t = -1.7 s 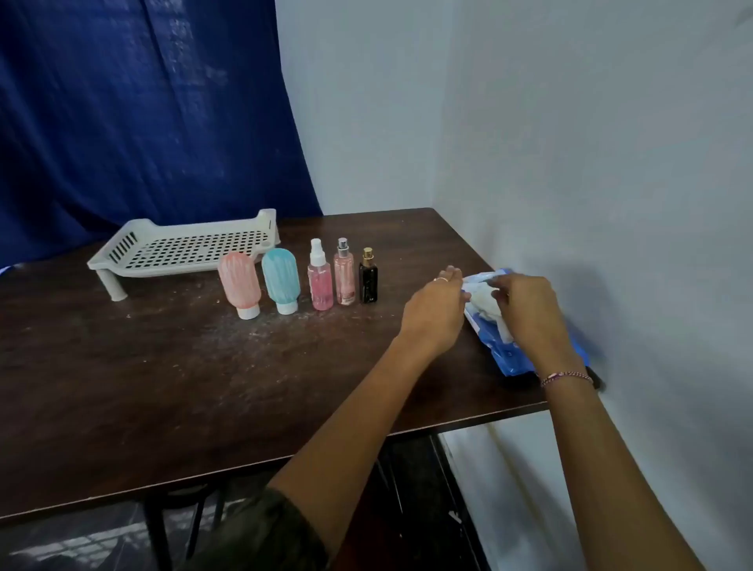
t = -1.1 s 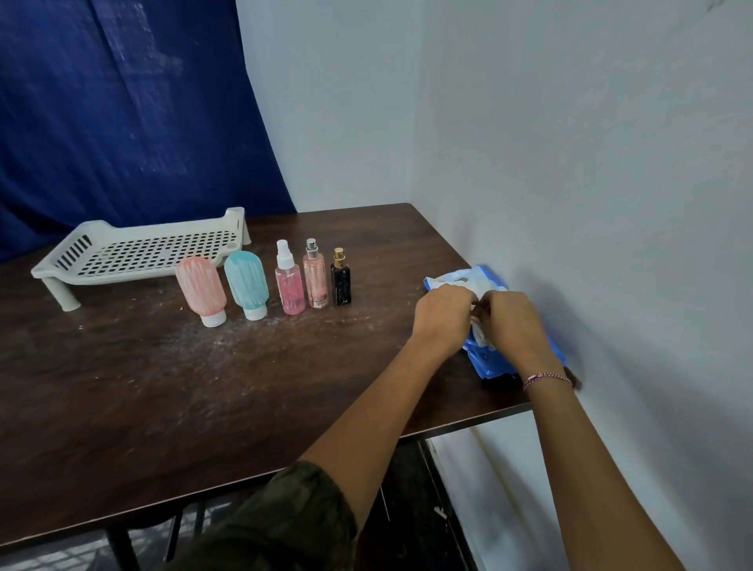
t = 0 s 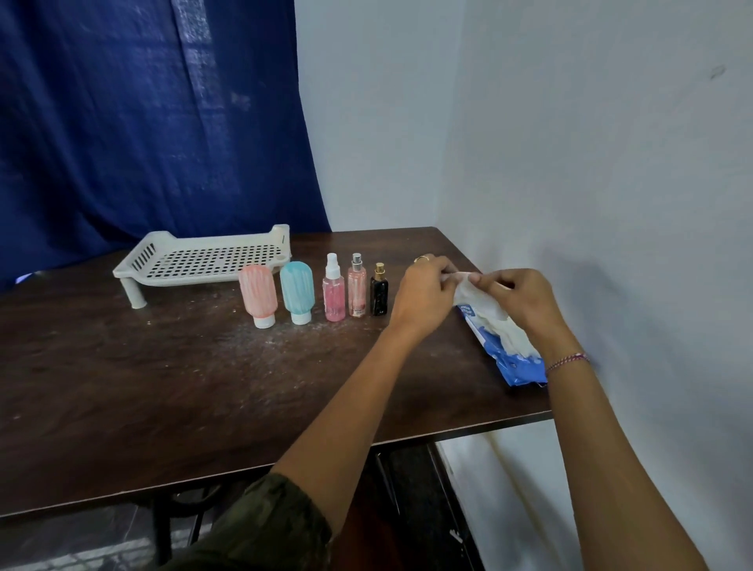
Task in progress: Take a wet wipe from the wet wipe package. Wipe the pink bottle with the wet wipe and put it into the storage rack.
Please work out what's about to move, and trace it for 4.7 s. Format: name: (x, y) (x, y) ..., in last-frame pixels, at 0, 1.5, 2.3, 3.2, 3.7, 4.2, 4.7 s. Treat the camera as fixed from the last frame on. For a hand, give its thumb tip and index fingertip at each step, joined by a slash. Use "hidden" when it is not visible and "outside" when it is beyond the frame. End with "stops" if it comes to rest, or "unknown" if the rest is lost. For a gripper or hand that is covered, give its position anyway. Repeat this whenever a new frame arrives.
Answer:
white wet wipe: (473, 293) (299, 328) (308, 321) (313, 304) (317, 282) (313, 284) (296, 292)
pink squeeze bottle with white cap: (259, 294) (259, 294) (258, 294) (262, 315) (271, 320) (273, 323) (275, 328)
left hand: (451, 273)/(450, 280) (281, 318)/(292, 317) (249, 296)/(237, 272) (255, 311)/(250, 297) (266, 315)/(260, 299) (267, 316)/(262, 282) (257, 304)/(267, 285)
right hand: (467, 274)/(470, 287) (297, 322)/(303, 307) (310, 315)/(313, 302) (320, 306)/(325, 290) (322, 290)/(328, 272) (319, 292)/(318, 273) (291, 300)/(300, 277)

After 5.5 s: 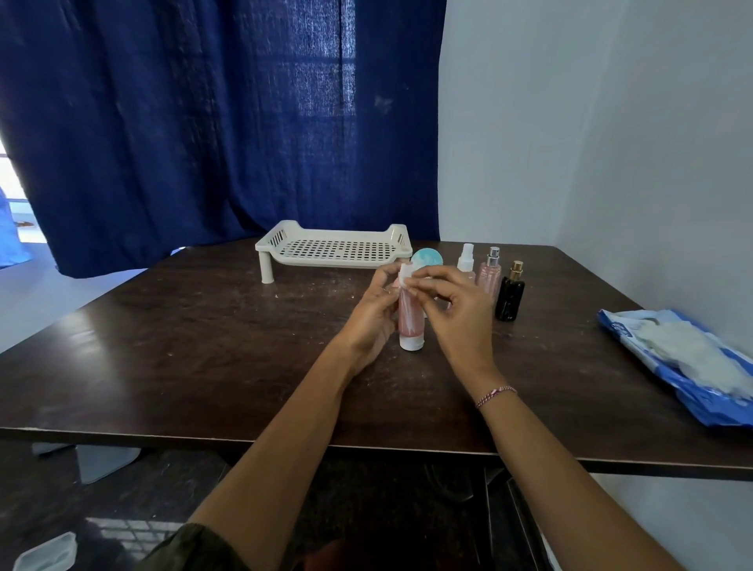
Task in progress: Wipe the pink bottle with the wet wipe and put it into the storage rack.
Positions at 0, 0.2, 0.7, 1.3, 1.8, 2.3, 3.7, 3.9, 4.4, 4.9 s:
white wet wipe: (407, 274) (419, 276) (406, 280) (405, 286) (398, 290) (395, 302) (407, 322) (409, 315) (414, 304) (416, 302)
pink squeeze bottle with white cap: (411, 311) (412, 311) (408, 310) (403, 307) (399, 306) (401, 308) (388, 305) (390, 305) (401, 309) (401, 309)
left hand: (402, 285)/(415, 266) (406, 285)/(422, 269) (406, 286)/(421, 261) (408, 281)/(412, 260) (399, 275)/(401, 258) (388, 274)/(394, 262) (370, 275)/(388, 262) (373, 277)/(393, 264) (380, 279)/(399, 266) (385, 276)/(406, 265)
right hand: (414, 288)/(414, 270) (423, 284)/(429, 261) (416, 290)/(417, 271) (407, 299)/(407, 281) (402, 305)/(399, 285) (399, 314)/(395, 293) (404, 329)/(402, 314) (405, 319)/(406, 304) (411, 308)/(415, 290) (413, 307)/(419, 291)

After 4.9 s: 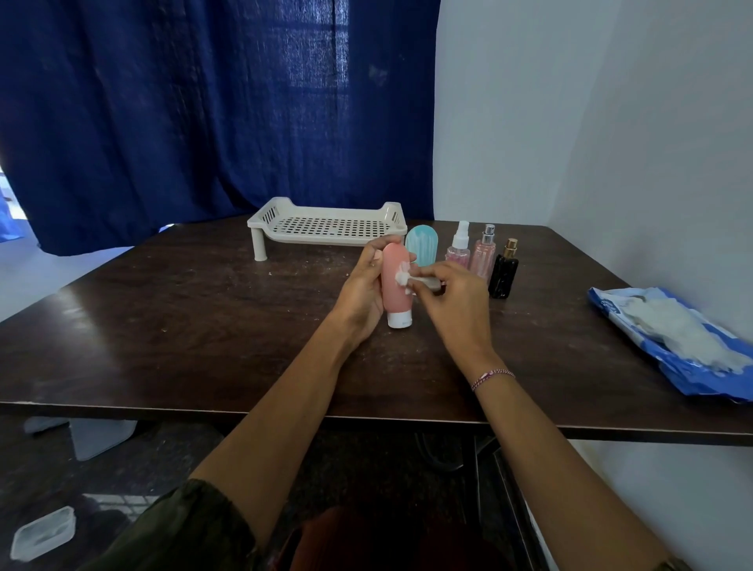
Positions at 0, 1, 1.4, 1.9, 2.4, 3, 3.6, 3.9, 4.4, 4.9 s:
white wet wipe: (412, 278) (418, 277) (404, 266) (416, 268) (411, 293) (410, 293) (414, 242) (416, 290) (408, 259) (395, 299)
left hand: (380, 252)/(401, 240) (387, 255)/(409, 244) (394, 257)/(415, 244) (389, 254)/(413, 245) (382, 247)/(401, 242) (380, 246)/(403, 242) (382, 247)/(396, 241) (379, 247)/(399, 244) (376, 247)/(393, 242) (373, 248)/(383, 247)
right hand: (408, 282)/(414, 266) (409, 277)/(420, 273) (406, 274)/(410, 261) (412, 274)/(417, 258) (404, 295)/(403, 282) (402, 305)/(404, 293) (409, 244)/(415, 235) (407, 293)/(411, 283) (401, 258)/(406, 248) (389, 308)/(389, 296)

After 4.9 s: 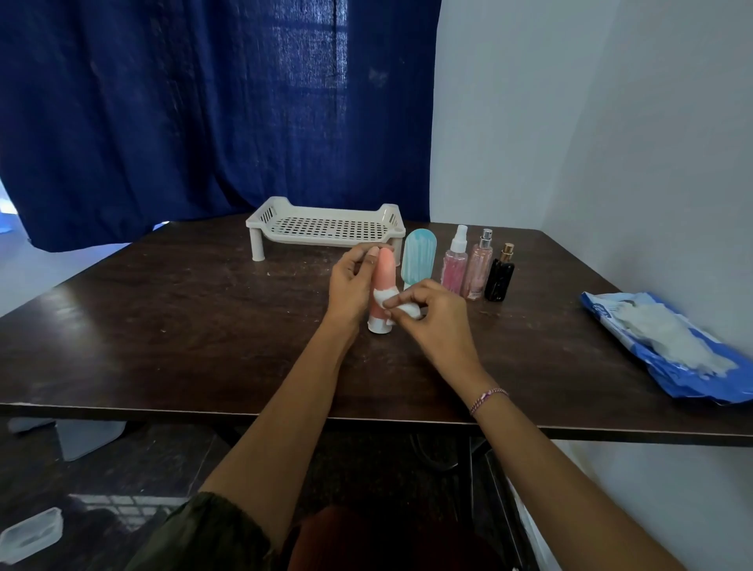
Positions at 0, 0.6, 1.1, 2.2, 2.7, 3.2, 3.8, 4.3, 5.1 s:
white wet wipe: (395, 303) (400, 300) (385, 308) (388, 302) (382, 291) (422, 272) (399, 278) (399, 273) (412, 269)
pink squeeze bottle with white cap: (382, 288) (385, 285) (373, 282) (386, 290) (386, 287) (394, 290) (393, 291) (394, 293) (399, 294)
left hand: (374, 252)/(383, 250) (390, 252)/(393, 251) (356, 244)/(369, 244) (371, 252)/(403, 261) (373, 250)/(400, 252) (378, 255)/(406, 251) (379, 255)/(408, 255) (384, 259)/(410, 254) (388, 258)/(407, 257)
right hand: (390, 311)/(390, 300) (390, 304)/(390, 290) (385, 317)/(377, 303) (394, 305)/(386, 289) (391, 293)/(386, 278) (420, 274)/(429, 262) (405, 283)/(408, 270) (411, 282)/(411, 264) (415, 276)/(418, 258)

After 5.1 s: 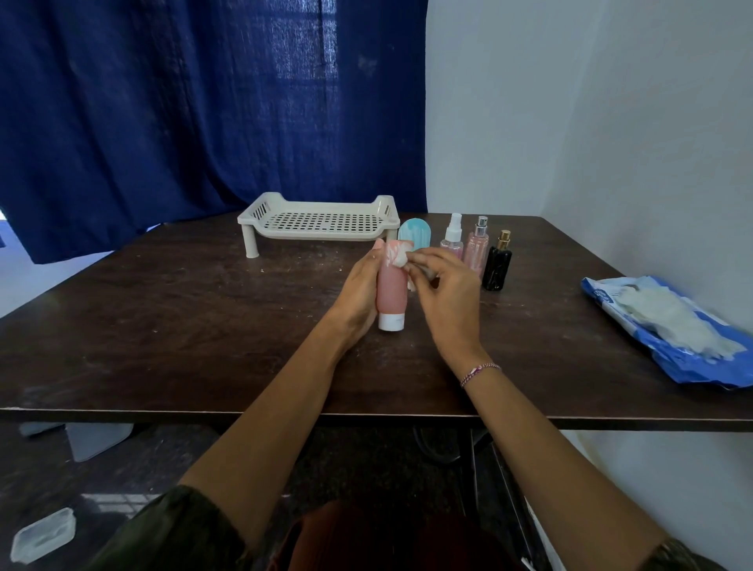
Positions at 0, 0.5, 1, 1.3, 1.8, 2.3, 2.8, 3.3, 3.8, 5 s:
white wet wipe: (404, 259) (401, 255) (389, 255) (409, 254) (408, 249) (407, 249) (408, 249) (400, 267) (375, 290) (382, 281)
pink squeeze bottle with white cap: (393, 286) (390, 287) (390, 290) (394, 289) (395, 287) (396, 286) (397, 288) (380, 276) (357, 267) (362, 271)
left hand: (380, 249)/(400, 247) (383, 245)/(408, 245) (391, 253)/(415, 249) (388, 249)/(413, 250) (392, 249)/(415, 250) (394, 251)/(415, 241) (394, 249)/(417, 243) (359, 237)/(392, 242) (329, 234)/(358, 240) (347, 231)/(368, 242)
right hand: (408, 267)/(410, 247) (411, 267)/(408, 243) (402, 269)/(396, 246) (417, 262)/(418, 240) (418, 259)/(418, 239) (418, 258)/(414, 236) (419, 257)/(416, 237) (399, 274)/(397, 253) (379, 293)/(374, 275) (383, 284)/(383, 266)

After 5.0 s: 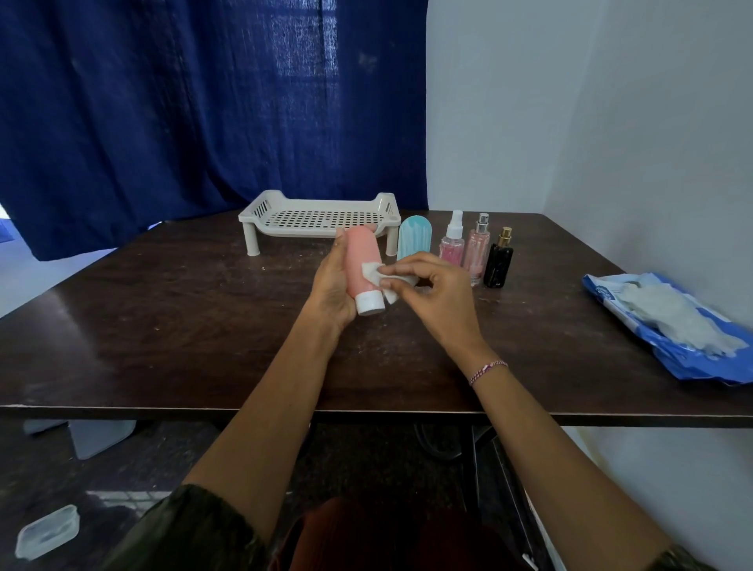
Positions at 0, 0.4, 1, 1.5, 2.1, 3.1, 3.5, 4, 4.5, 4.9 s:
white wet wipe: (384, 278) (408, 252) (374, 282) (384, 276) (405, 259) (357, 290) (370, 276) (375, 274) (363, 285) (374, 270)
pink squeeze bottle with white cap: (364, 268) (387, 283) (359, 275) (375, 278) (389, 289) (351, 266) (351, 268) (348, 266) (349, 263) (350, 261)
left hand: (348, 228)/(369, 240) (380, 240)/(397, 252) (337, 238)/(351, 240) (378, 242)/(397, 250) (391, 241)/(414, 253) (329, 231)/(367, 240) (321, 239)/(352, 248) (316, 240)/(343, 251) (316, 237)/(336, 240) (317, 236)/(333, 233)
right hand: (384, 281)/(384, 264) (412, 254)/(418, 238) (369, 294)/(369, 271) (377, 282)/(379, 261) (407, 264)/(407, 244) (375, 291)/(362, 276) (391, 278)/(382, 259) (388, 282)/(380, 264) (379, 284)/(362, 270) (380, 281)/(377, 250)

